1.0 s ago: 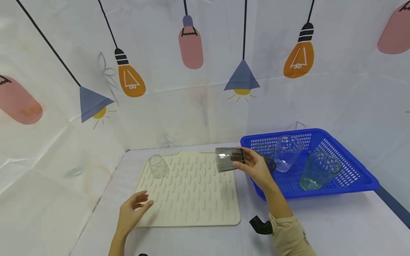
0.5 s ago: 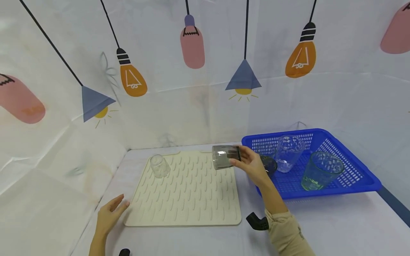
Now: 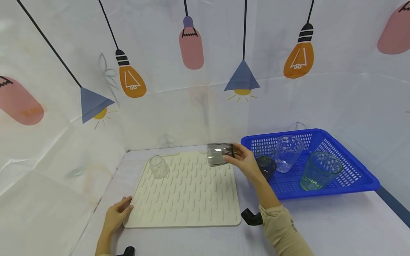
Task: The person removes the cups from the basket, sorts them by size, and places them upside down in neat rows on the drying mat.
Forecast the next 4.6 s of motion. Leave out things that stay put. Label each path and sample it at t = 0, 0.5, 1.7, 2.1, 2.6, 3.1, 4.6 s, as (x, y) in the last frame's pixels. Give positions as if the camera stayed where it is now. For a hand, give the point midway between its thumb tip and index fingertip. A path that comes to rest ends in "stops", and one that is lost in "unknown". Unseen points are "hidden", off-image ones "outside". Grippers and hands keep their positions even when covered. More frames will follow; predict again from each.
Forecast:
smoky gray glass cup: (220, 154) (210, 157) (185, 164) (180, 169) (175, 170) (172, 171) (172, 170)
right hand: (228, 152) (216, 154) (186, 161) (179, 166) (173, 167) (169, 167) (172, 163)

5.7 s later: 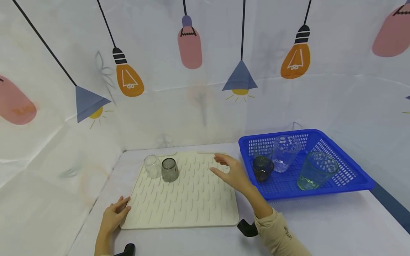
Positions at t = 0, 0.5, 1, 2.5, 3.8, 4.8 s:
amber glass cup: (263, 169) (263, 169) (263, 169) (263, 171) (271, 167) (248, 174)
right hand: (213, 163) (243, 162) (257, 162) (263, 174) (272, 166) (248, 173)

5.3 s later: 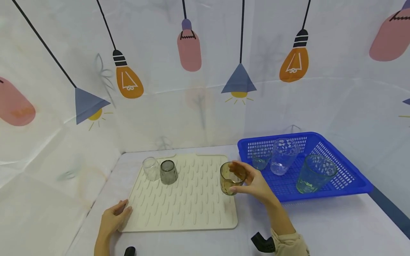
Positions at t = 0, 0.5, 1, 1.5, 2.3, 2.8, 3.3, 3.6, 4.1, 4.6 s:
amber glass cup: (233, 178) (224, 180) (221, 182) (220, 183) (219, 182) (218, 183) (220, 182) (221, 182) (218, 175) (221, 175)
left hand: (125, 207) (143, 193) (173, 184) (196, 177) (219, 179) (221, 180) (224, 182) (224, 181) (215, 170) (212, 173)
right hand: (233, 177) (223, 179) (221, 180) (219, 181) (219, 180) (219, 182) (218, 183) (217, 183) (231, 181) (233, 179)

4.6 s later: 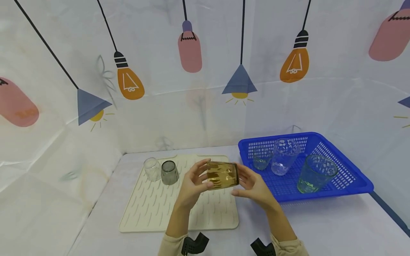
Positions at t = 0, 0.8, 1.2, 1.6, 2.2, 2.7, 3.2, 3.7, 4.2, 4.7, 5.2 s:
amber glass cup: (222, 175) (226, 176) (230, 176) (230, 177) (223, 176) (217, 171) (208, 168) (203, 168) (197, 168) (194, 168) (189, 170)
left hand: (213, 173) (215, 177) (197, 191) (168, 201) (132, 203) (127, 207) (127, 209) stops
right hand: (234, 179) (232, 177) (235, 176) (235, 177) (227, 174) (219, 169) (211, 166) (204, 166) (198, 165) (195, 165) (189, 168)

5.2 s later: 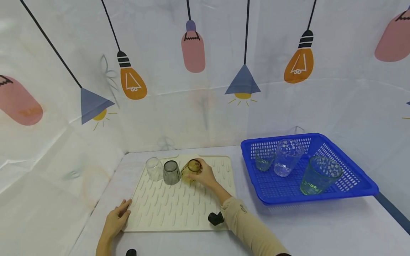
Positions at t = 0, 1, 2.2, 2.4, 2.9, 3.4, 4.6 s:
right hand: (191, 168) (188, 174) (212, 173) (223, 172) (250, 173) (270, 175) (297, 172)

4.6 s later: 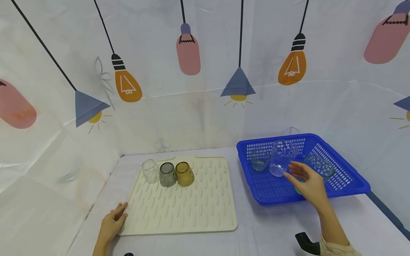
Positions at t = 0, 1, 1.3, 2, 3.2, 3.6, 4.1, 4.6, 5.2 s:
right hand: (292, 171) (267, 161) (267, 160) (267, 162) (258, 158) (257, 158) (259, 149) (265, 149) (272, 156)

